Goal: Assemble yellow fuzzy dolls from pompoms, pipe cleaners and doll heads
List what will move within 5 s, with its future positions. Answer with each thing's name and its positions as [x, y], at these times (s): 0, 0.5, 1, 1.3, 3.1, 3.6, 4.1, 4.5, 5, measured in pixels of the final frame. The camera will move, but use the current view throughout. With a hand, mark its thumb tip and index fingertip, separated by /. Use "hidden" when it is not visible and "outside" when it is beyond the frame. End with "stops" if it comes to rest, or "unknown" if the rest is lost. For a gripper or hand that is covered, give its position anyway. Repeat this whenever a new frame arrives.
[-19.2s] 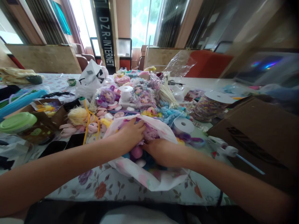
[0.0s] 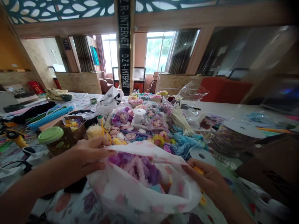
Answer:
white plastic bag of pompoms: [144, 179] [144, 178] [150, 177] [153, 176] [131, 97] [130, 99] [134, 99] [128, 101] [128, 101]
pair of yellow pompoms: [199, 172] [196, 177] [203, 173] [198, 171] hidden hidden [177, 175] [171, 182] [152, 180]
right hand: [182, 164]/[191, 177] [184, 167]/[196, 181] [185, 164]/[196, 177] [180, 162]/[192, 176] unknown

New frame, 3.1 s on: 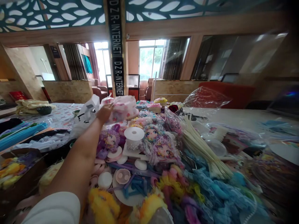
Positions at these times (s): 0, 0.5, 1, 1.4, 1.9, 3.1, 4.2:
white plastic bag of pompoms: [121, 109] [120, 112] [123, 113] [115, 115] stops
yellow fuzzy doll piece: [104, 205] [104, 205] [104, 205] [104, 205] [104, 205] [94, 203] outside
left hand: [112, 109]/[115, 107] [116, 117]/[115, 114] [114, 114]/[116, 102] outside outside outside outside/[84, 202]

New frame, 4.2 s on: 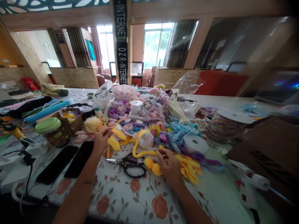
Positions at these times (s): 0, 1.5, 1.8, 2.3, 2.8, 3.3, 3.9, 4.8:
doll head with yellow fuzzy trim: [145, 139] [145, 139] [145, 139] [145, 139] [146, 140] [149, 141] [167, 145] [171, 148]
thin orange-yellow pipe cleaner pieces: [127, 142] [127, 142] [127, 142] [126, 137] [125, 135] stops
left hand: [112, 130]/[113, 128] [122, 132]/[121, 128] [141, 153]/[143, 147] [123, 139]/[124, 140] [137, 140]/[134, 131] [153, 148]/[146, 131] [169, 168]/[175, 163] [138, 143]/[139, 141]
right hand: [159, 153]/[158, 150] [157, 154]/[156, 156] [153, 157]/[151, 158] [155, 155]/[154, 152] [155, 154]/[155, 151] [158, 152]/[158, 148] [176, 148]/[163, 145] [181, 147]/[173, 142]

